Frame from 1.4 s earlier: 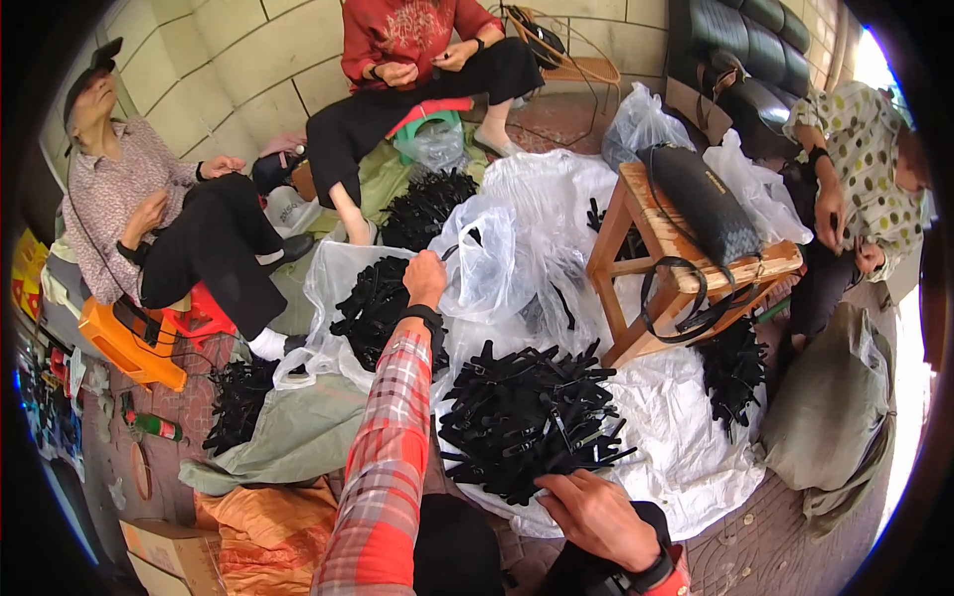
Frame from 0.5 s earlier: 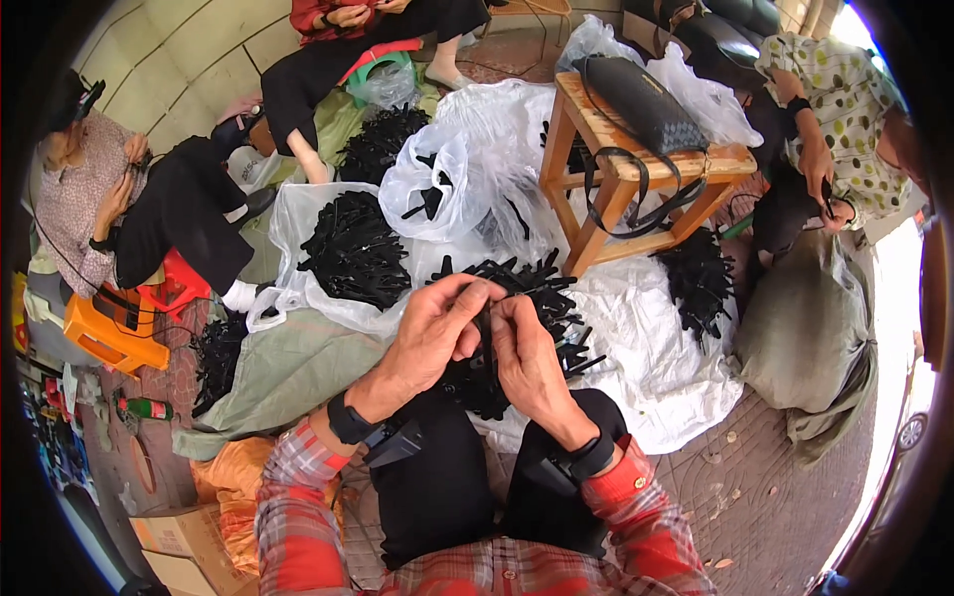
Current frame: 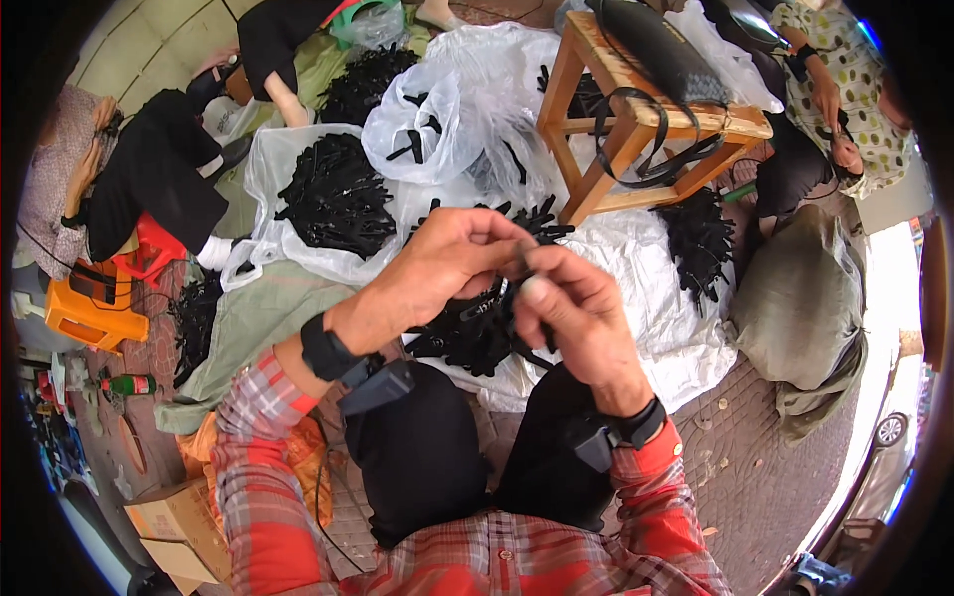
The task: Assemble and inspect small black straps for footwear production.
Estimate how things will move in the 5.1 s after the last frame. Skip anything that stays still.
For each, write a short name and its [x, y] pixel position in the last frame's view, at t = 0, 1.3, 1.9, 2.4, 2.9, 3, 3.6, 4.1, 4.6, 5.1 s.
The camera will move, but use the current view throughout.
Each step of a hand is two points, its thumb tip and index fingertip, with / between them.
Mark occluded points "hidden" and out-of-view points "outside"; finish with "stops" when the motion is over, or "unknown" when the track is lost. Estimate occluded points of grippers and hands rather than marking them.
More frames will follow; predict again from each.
small black strap with metal buckle: [522, 276] [438, 325] [459, 329] [440, 325] [419, 329] [423, 334] [405, 325] [471, 284] [487, 278] [478, 297]
left hand: [507, 240]/[518, 237] [407, 315]/[414, 296] [396, 315]/[405, 302] [416, 324]/[426, 302] [431, 343]/[438, 311] [436, 348]/[443, 315] [430, 338]/[427, 312] [470, 308]/[451, 296] [485, 315]/[464, 303] [471, 311]/[471, 289]
right hand: [532, 285]/[519, 258] [460, 346]/[443, 332] [480, 346]/[463, 332] [462, 342]/[446, 331] [462, 337]/[459, 342] [460, 336]/[459, 349] [451, 324]/[458, 303] [464, 284]/[491, 255] [483, 285]/[496, 257] [493, 281]/[486, 262]

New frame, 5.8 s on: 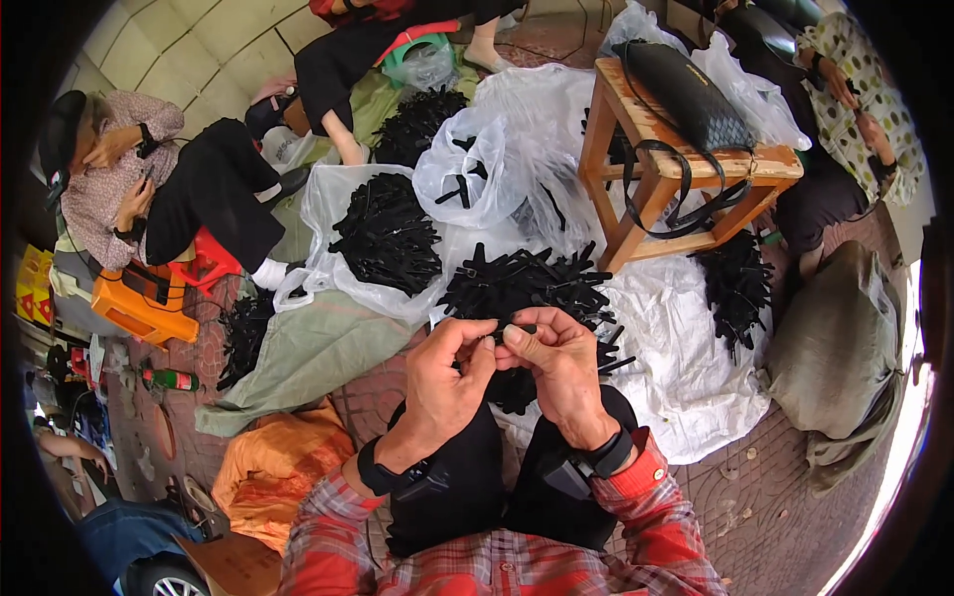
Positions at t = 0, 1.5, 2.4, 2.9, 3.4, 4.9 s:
small black strap with metal buckle: [496, 335] [469, 341] [471, 360] [477, 386] [466, 397] [494, 352]
left hand: [489, 343]/[489, 327] [457, 341]/[472, 321] [477, 368]/[484, 340] [480, 391]/[484, 359] [464, 404]/[470, 378] [478, 358]/[492, 342]
right hand: [511, 329]/[515, 317] [487, 371]/[495, 331] [499, 369]/[507, 322] [500, 382]/[494, 329] [491, 391]/[483, 359] [498, 364]/[514, 334]

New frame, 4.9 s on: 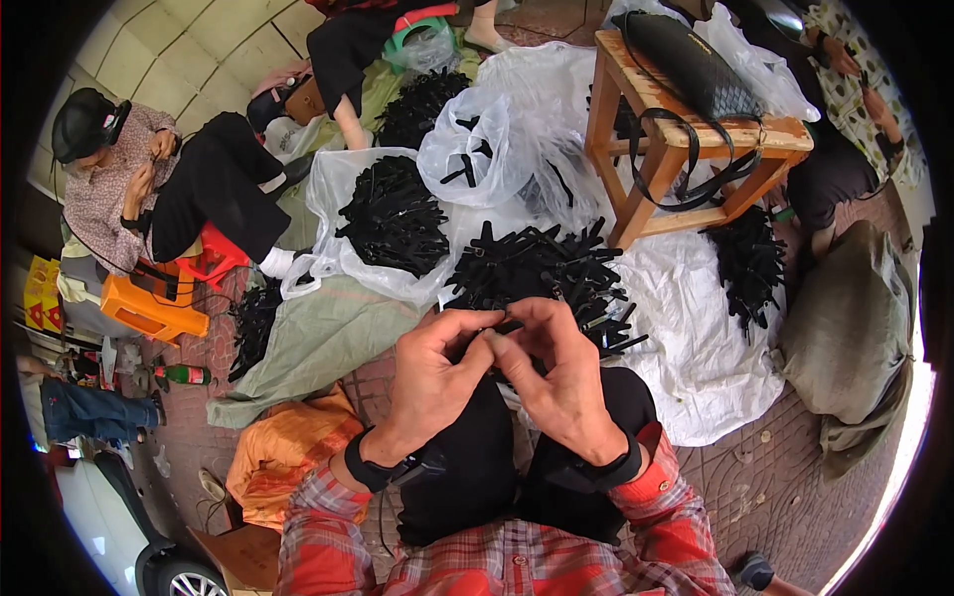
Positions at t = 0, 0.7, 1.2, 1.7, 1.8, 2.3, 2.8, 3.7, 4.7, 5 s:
small black strap with metal buckle: [501, 328] [505, 329] [510, 326] [513, 326] [513, 324] [519, 327] [518, 328] [521, 335] [489, 364] [483, 366]
left hand: [484, 335]/[499, 318] [495, 332]/[503, 314] [502, 335]/[509, 312] [503, 337]/[505, 317] [502, 335]/[508, 314] [510, 341]/[509, 316] [507, 338]/[503, 321] [512, 349]/[509, 334] [479, 348]/[493, 321] [464, 361]/[490, 335]
right hand: [505, 340]/[521, 309] [530, 317]/[538, 301] [538, 312]/[552, 303] [539, 314]/[559, 305] [541, 312]/[559, 304] [544, 314]/[567, 314] [539, 321]/[571, 317] [545, 317]/[575, 316] [501, 395]/[513, 389] [492, 414]/[500, 409]

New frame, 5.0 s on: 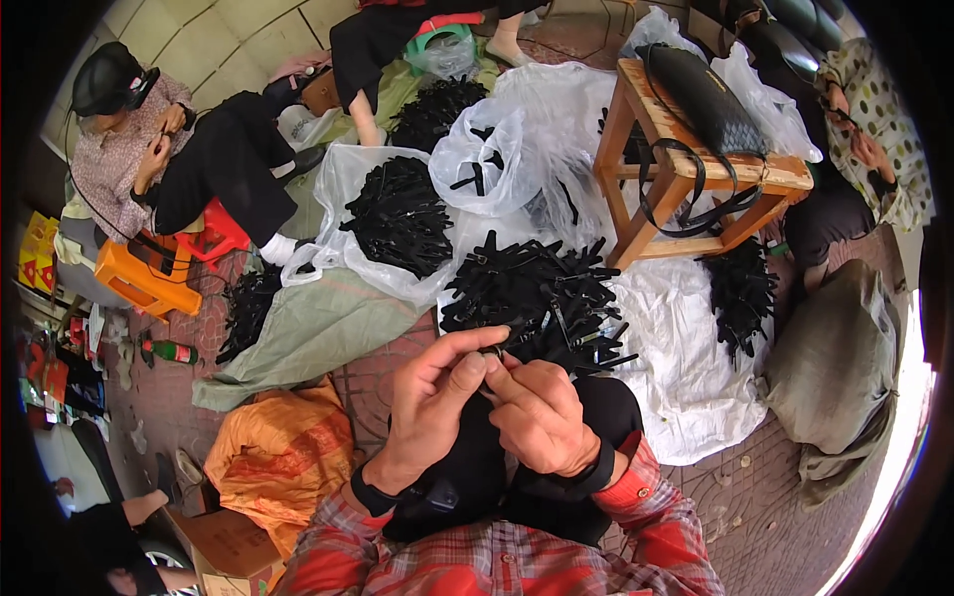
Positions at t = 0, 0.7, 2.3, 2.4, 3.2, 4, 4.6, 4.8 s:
small black strap with metal buckle: [492, 362] [504, 341] [521, 346] [522, 345] [480, 340] [472, 349] [488, 339] [490, 337]
left hand: [475, 355]/[501, 333] [501, 356]/[508, 324] [511, 352]/[527, 326] [512, 351]/[526, 326] [472, 348]/[495, 319] [491, 372]/[501, 340] [513, 353]/[513, 328] [516, 352]/[516, 330]
right hand: [494, 410]/[505, 404] [517, 354]/[545, 326] [543, 332]/[559, 318] [543, 333]/[562, 319] [499, 386]/[501, 372] [511, 368]/[493, 332] [532, 333]/[538, 320] [526, 337]/[531, 321]

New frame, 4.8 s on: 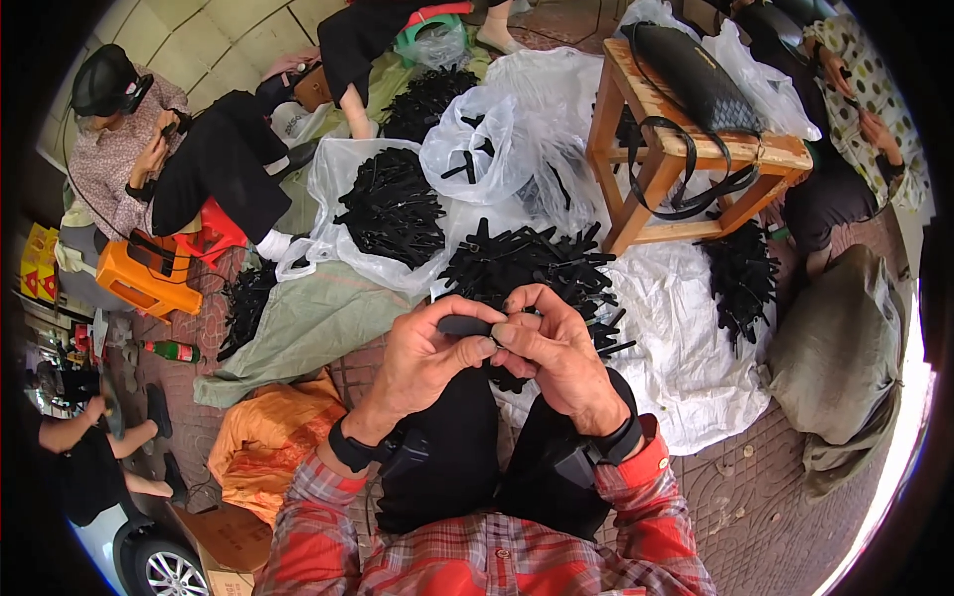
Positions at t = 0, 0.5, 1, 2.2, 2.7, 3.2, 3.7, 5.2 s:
small black strap with metal buckle: [468, 326] [460, 324] [464, 327] [470, 337] [514, 334] [360, 218] hidden hidden
translucent plastic bag of straps: [474, 148] [474, 148] [474, 148] [474, 148] [474, 148] [474, 148] [474, 148] [497, 151]
left hand: [494, 341]/[495, 319] [489, 347]/[493, 321] [498, 353]/[495, 322] [484, 354]/[501, 329] [500, 337]/[510, 310] [347, 221]/[349, 215] [396, 261]/[402, 250] [453, 220]/[453, 211]
right hand: [504, 326]/[511, 309] [492, 324]/[497, 355] [502, 321]/[503, 352] [499, 340]/[504, 359] [511, 343]/[520, 347] [639, 295]/[631, 294] [627, 305]/[623, 300] [546, 219]/[539, 209]

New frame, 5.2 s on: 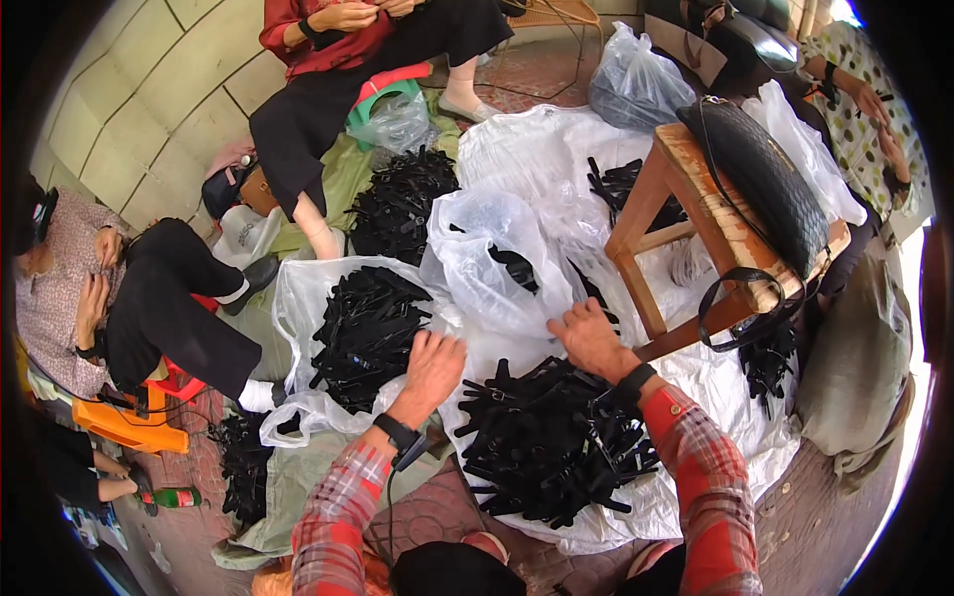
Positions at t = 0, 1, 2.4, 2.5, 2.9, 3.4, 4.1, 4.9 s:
bunch of black straps: hidden hidden [455, 272] [451, 282] [474, 339] [646, 425] [676, 433] [750, 458]
small bunch of black straps: hidden hidden hidden hidden hidden [712, 375] [761, 422] [795, 468]
left hand: [462, 361]/[459, 348] [480, 263]/[449, 233] [443, 270]/[456, 264] [438, 281]/[451, 273] [466, 348]/[486, 329] [632, 442]/[646, 428] [681, 446]/[694, 429] [761, 461]/[758, 462]
right hand: [570, 342]/[561, 332] [591, 347]/[586, 336] [568, 361]/[562, 337] [553, 348]/[542, 313] [553, 384]/[544, 359] [668, 407]/[661, 405] [789, 369]/[778, 385] [802, 458]/[787, 461]

